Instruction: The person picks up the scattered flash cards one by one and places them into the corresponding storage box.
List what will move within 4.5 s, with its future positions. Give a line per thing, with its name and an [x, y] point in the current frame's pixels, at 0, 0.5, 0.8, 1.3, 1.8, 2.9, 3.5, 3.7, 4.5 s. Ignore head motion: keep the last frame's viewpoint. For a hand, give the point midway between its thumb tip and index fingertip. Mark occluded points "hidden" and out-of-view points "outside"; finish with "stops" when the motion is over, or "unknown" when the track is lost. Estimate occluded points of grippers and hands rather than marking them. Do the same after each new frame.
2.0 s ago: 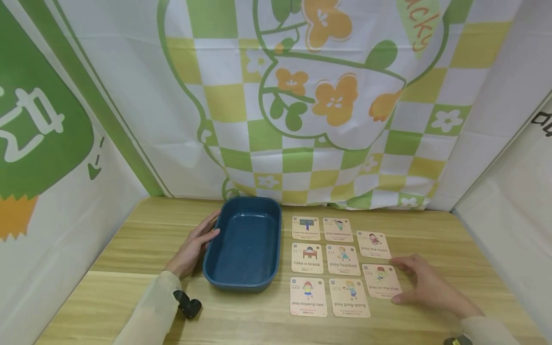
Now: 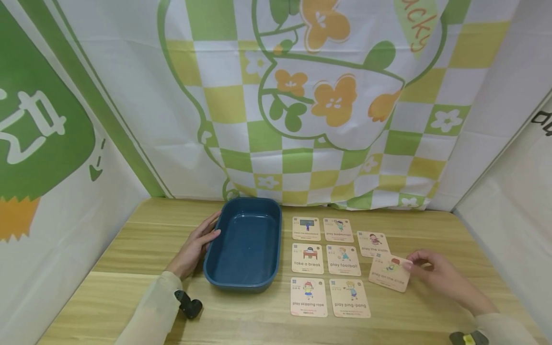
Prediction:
"play on the slide" flash card: [391, 272] [392, 259] [392, 251] [391, 235] [383, 229] [343, 220] [317, 220] [309, 221] [279, 224]
right hand: [393, 262] [396, 252] [398, 243] [397, 231] [391, 225] [350, 217] [324, 216] [317, 216] [287, 217]

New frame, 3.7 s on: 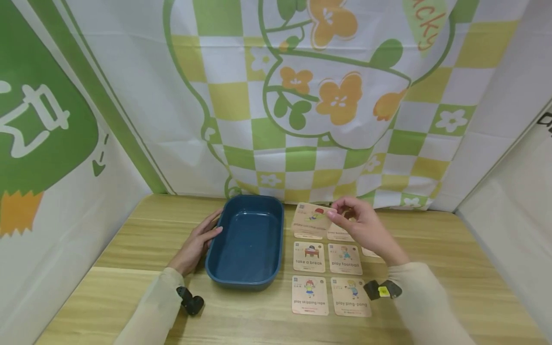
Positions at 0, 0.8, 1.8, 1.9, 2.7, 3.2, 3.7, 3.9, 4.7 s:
"play on the slide" flash card: [312, 219] [282, 222] [267, 224] [266, 226] [263, 237] [262, 245] [258, 246] [256, 252] [256, 252]
right hand: [320, 215] [289, 215] [274, 217] [273, 219] [268, 230] [266, 238] [267, 241] [268, 241] [277, 238]

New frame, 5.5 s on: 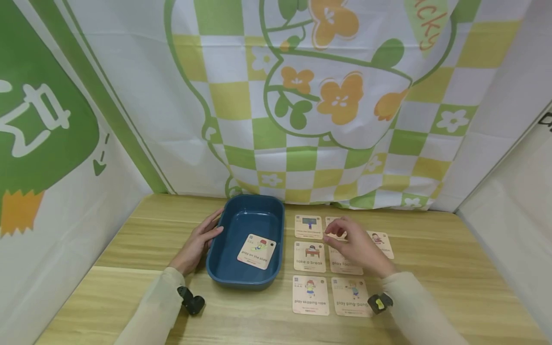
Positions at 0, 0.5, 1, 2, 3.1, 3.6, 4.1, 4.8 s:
right hand: [316, 236] [339, 236] [355, 237] [368, 243] [372, 243] [382, 238] [385, 237] [387, 230]

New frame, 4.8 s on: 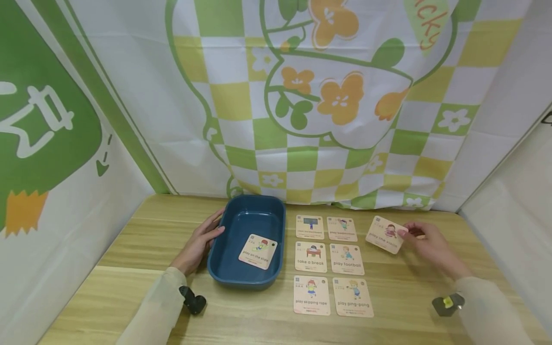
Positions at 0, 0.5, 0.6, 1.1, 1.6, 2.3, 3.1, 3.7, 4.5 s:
"play the violin" flash card: [386, 235] [385, 222] [385, 221] [382, 215] [368, 219] [340, 219] [310, 222] [292, 222] [271, 226]
right hand: [388, 230] [391, 218] [391, 217] [390, 212] [373, 215] [346, 214] [316, 217] [297, 216] [278, 219]

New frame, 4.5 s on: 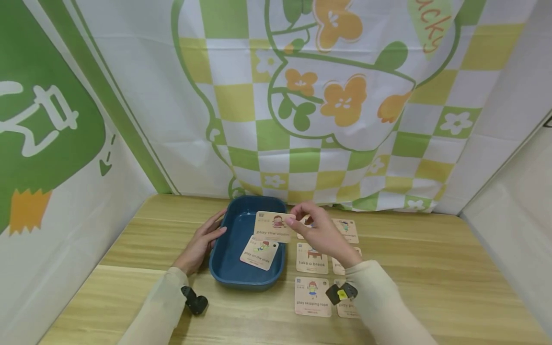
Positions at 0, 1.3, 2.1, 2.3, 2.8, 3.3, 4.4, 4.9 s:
"play the violin" flash card: [273, 227] [264, 247] [265, 251] [265, 251] [251, 257] stops
right hand: [280, 220] [269, 238] [271, 248] [271, 248] [272, 245] [278, 243] [323, 241] [336, 251]

